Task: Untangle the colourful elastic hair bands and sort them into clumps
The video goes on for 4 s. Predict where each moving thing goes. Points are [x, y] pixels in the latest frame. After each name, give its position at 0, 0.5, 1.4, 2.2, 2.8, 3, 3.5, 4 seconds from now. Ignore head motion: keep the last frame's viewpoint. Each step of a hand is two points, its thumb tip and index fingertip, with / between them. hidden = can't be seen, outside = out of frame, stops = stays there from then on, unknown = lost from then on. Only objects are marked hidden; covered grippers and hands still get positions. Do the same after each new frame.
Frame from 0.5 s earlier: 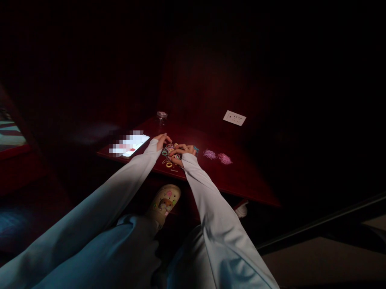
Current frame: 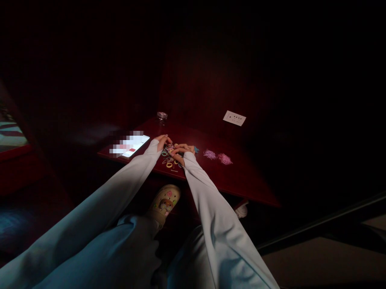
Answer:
small purple hair band: hidden hidden [175, 149] [198, 146] hidden hidden hidden hidden
right hand: [169, 152]/[170, 153] [166, 157]/[167, 156] [175, 149]/[176, 150] [198, 146]/[197, 147] [177, 152]/[176, 151] [177, 153]/[176, 153] [177, 152]/[177, 155] [180, 146]/[180, 150]

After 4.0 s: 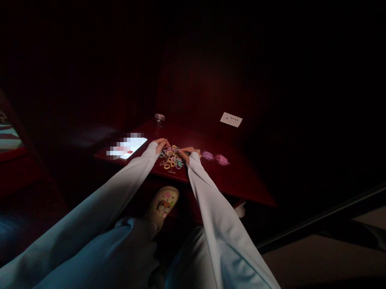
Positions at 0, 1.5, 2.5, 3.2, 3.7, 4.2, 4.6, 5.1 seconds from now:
small purple hair band: [177, 149] [200, 139] hidden hidden hidden hidden hidden hidden
left hand: [168, 139]/[168, 146] [171, 145]/[172, 148] [161, 143]/[166, 142] stops
right hand: [178, 148]/[178, 151] [200, 142]/[199, 143] [185, 154]/[183, 152] [185, 153]/[185, 154] [178, 152]/[177, 151] [166, 155]/[163, 153] [167, 155]/[166, 155] [168, 156]/[166, 156]

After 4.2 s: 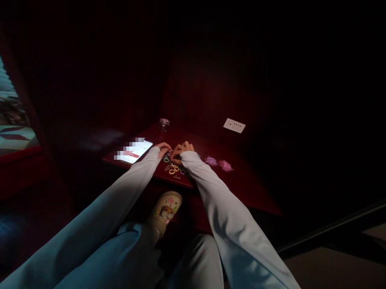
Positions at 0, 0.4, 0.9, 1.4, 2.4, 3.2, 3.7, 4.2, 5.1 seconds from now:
small purple hair band: hidden hidden hidden hidden hidden hidden [190, 150] [199, 150] hidden
right hand: [170, 159]/[168, 158] [171, 160]/[170, 160] [173, 161]/[171, 161] [171, 160]/[170, 159] [175, 153]/[176, 154] [166, 163]/[167, 162] [189, 148]/[191, 150] [198, 148]/[200, 152] [194, 158]/[193, 160]

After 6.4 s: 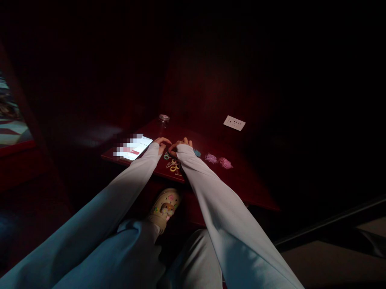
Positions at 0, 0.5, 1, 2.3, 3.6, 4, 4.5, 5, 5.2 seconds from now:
small purple hair band: hidden hidden [175, 145] [174, 146] [176, 147] [197, 137] [197, 144] hidden hidden
left hand: [164, 146]/[169, 144] [165, 146]/[169, 144] [175, 144]/[171, 149] [177, 144]/[173, 150] [179, 146]/[175, 152] [178, 144]/[175, 151] [177, 145]/[174, 151] [177, 143]/[173, 152] [176, 142]/[173, 152]
right hand: [169, 151]/[169, 153] [167, 152]/[168, 153] [172, 142]/[174, 145] [172, 146]/[174, 149] [174, 149]/[173, 149] [198, 138]/[195, 138] [197, 144]/[194, 145] [174, 144]/[173, 146] [174, 143]/[174, 146]

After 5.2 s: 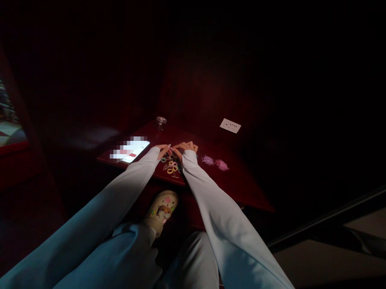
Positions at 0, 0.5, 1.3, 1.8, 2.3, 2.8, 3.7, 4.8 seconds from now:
yellow hair band: hidden hidden hidden [176, 150] [168, 145] hidden hidden hidden
small purple hair band: hidden hidden hidden [177, 149] hidden hidden [199, 154] hidden
right hand: [171, 145]/[171, 148] [179, 149]/[180, 150] [170, 153]/[172, 155] unknown

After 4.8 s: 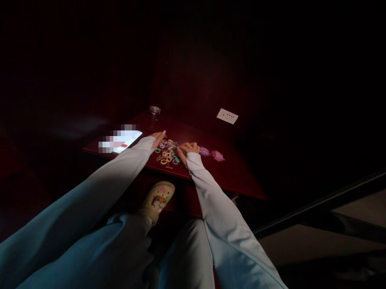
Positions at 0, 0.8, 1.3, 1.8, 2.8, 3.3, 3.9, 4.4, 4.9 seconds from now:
left hand: [165, 131]/[166, 138] [163, 146]/[166, 146] [166, 150]/[166, 149] [165, 152]/[168, 147] [164, 141]/[168, 141] [162, 138]/[167, 140] stops
right hand: [176, 149]/[174, 149] [177, 152]/[171, 150] [174, 153]/[169, 152] [171, 150]/[171, 149] [169, 143]/[171, 142] unknown

